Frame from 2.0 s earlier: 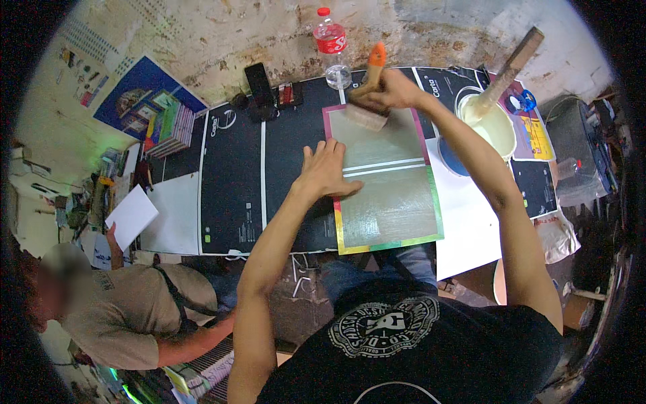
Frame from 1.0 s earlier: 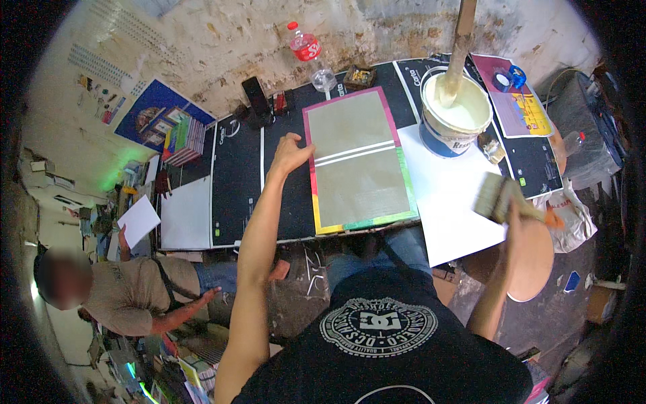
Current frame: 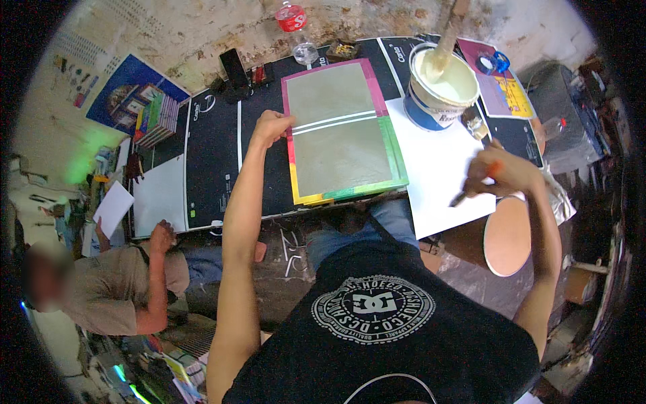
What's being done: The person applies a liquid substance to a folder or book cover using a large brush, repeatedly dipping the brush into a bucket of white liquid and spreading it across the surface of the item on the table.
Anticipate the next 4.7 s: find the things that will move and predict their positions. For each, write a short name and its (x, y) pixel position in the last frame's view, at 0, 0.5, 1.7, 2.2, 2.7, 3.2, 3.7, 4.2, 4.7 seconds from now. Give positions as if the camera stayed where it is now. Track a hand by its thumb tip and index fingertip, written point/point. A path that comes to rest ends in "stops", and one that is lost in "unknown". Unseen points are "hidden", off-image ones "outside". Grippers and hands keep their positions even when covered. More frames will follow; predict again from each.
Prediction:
wide brush with orange-tipped handle: (476, 182) (557, 267) (468, 55) (462, 62) (492, 59) (383, 65) (352, 121) (402, 141) (414, 37)
grey book cover with colourful border: (338, 123) (244, 168) (154, 189) stops
left hand: (292, 122)/(287, 129) (217, 160)/(217, 159) (286, 233)/(284, 222) (294, 246)/(288, 234) (306, 217)/(302, 201) (311, 153)/(311, 142) (289, 161)/(302, 146) (294, 159)/(307, 148) (289, 150)/(306, 142)
right hand: (483, 191)/(475, 184) (545, 204)/(547, 190) (463, 43)/(468, 55) (450, 45)/(461, 57) (499, 38)/(502, 53) (397, 55)/(395, 59) (356, 121)/(353, 123) (400, 142)/(405, 142) (415, 25)/(418, 10)

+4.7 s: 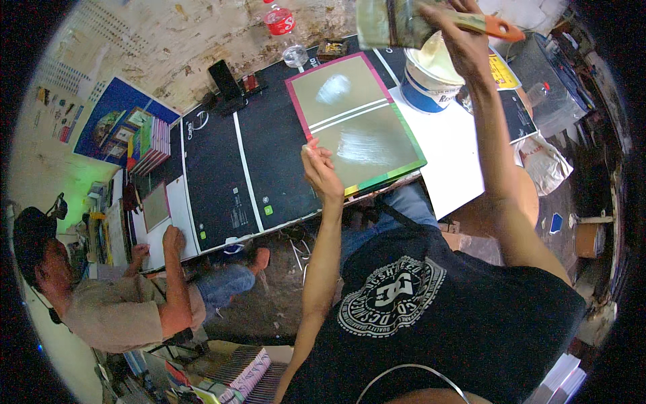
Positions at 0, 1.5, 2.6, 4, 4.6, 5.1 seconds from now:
wide brush with orange-tipped handle: (424, 22) (458, 98) (410, 126) (375, 37) (363, 74) (335, 68)
left hand: (305, 149)/(318, 140) (321, 153)/(332, 153) (326, 149)/(331, 150) (329, 162)/(342, 165) (321, 156)/(337, 162) (320, 160)/(337, 165)
right hand: (424, 11)/outside (454, 81)/(461, 68) (396, 119)/(397, 100) (368, 49)/(367, 40) (363, 73)/(364, 64) (331, 65)/(327, 62)

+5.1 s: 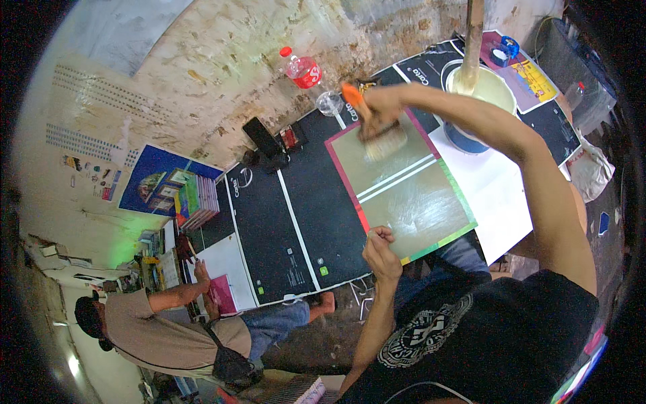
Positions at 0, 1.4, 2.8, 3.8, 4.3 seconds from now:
wide brush with orange-tipped handle: (373, 123) (370, 108) (419, 138) (519, 199) (447, 115)
left hand: (370, 233)/(388, 231) (370, 229)/(387, 229) (360, 225)/(379, 226) (351, 232)/(379, 227) (360, 226)/(383, 225)
right hand: (368, 121)/(364, 116) (370, 104)/(365, 94) (413, 152)/(420, 148) (505, 198)/(510, 199) (436, 131)/(446, 128)

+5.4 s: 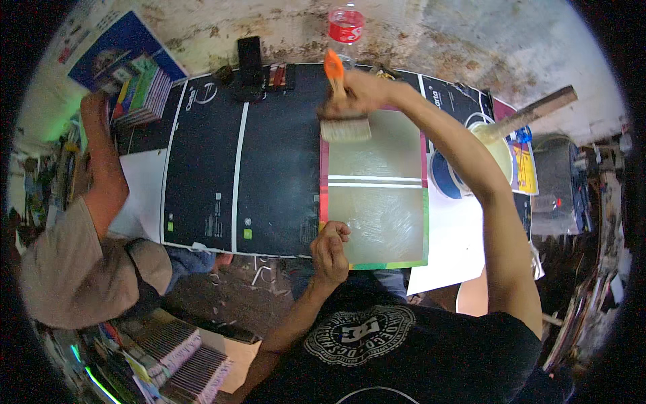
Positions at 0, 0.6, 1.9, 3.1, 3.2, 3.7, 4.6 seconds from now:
wide brush with orange-tipped handle: (341, 104) (364, 199) (363, 223) (337, 271) (355, 277) (336, 241) (322, 246)
left hand: (333, 234)/(346, 231) (357, 82)/(353, 101) (388, 101)/(368, 114) unknown
right hand: (338, 109)/(340, 101) (374, 205)/(362, 183) (342, 216)/(339, 202) (347, 262)/(337, 250) (351, 277)/(342, 270) (340, 250)/(326, 233) (327, 253)/(309, 236)

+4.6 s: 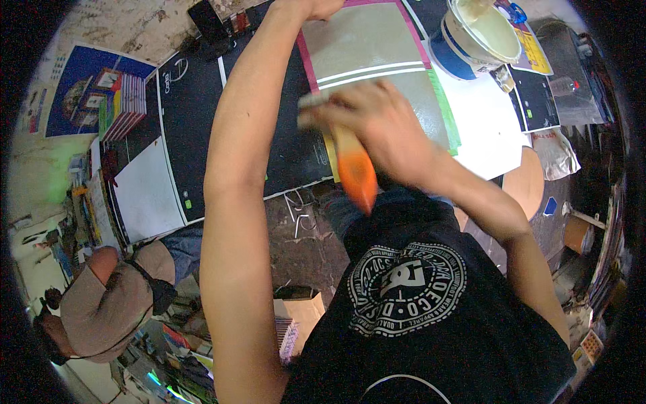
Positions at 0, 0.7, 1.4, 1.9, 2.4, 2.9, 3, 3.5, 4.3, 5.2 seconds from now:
wide brush with orange-tipped handle: (338, 136) (379, 224) (432, 183) (477, 160) (536, 141) (420, 137) (475, 144) (367, 30) outside outside
grey book cover with colourful border: (372, 77) (372, 77) (372, 77) (372, 77) (372, 77) (372, 77) (372, 77) (372, 77) (372, 77) (385, 67)
left hand: outside/(327, 3) (338, 37)/(319, 24) (337, 32)/(318, 18) (340, 29)/(318, 7) (332, 34)/(318, 16) (338, 165)/(338, 152) (340, 165)/(338, 151) (367, 145)/(333, 113) (374, 156)/(339, 117) (315, 71)/(291, 68)
right hand: (348, 143)/(319, 128) (384, 210)/(362, 192) (443, 180)/(422, 170) (471, 155)/(458, 148) (532, 149)/(531, 137) (421, 132)/(428, 131) (472, 132)/(477, 135) (358, 27)/(372, 27) outside outside

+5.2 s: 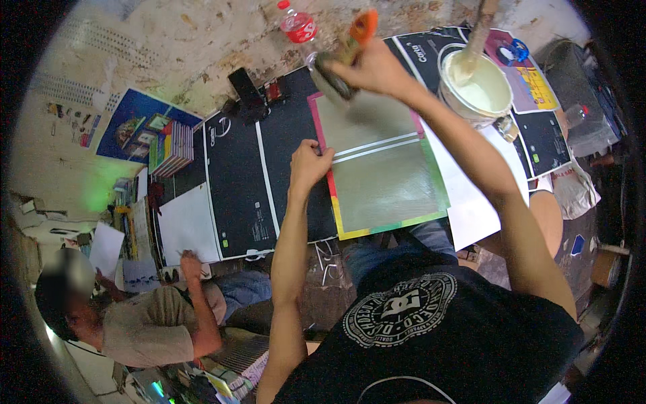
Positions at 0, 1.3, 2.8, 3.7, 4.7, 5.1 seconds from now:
wide brush with orange-tipped handle: (343, 61) (578, 106) (601, 212) (493, 66) (437, 44) (349, 89)
grey book cover with colourful border: (376, 149) (180, 239) stops
wooden stirring stick: (477, 35) (477, 35) (487, 44) (525, 48) stops
left hand: (330, 149)/(312, 143) (250, 125)/(237, 116) outside (204, 254)/(198, 244) (308, 194)/(328, 187) (349, 178)/(356, 172)
right hand: (336, 70)/(345, 59) (585, 108)/(583, 103) (605, 215)/(602, 211) (486, 55)/(491, 62) (412, 38)/(421, 32) (343, 84)/(344, 69)

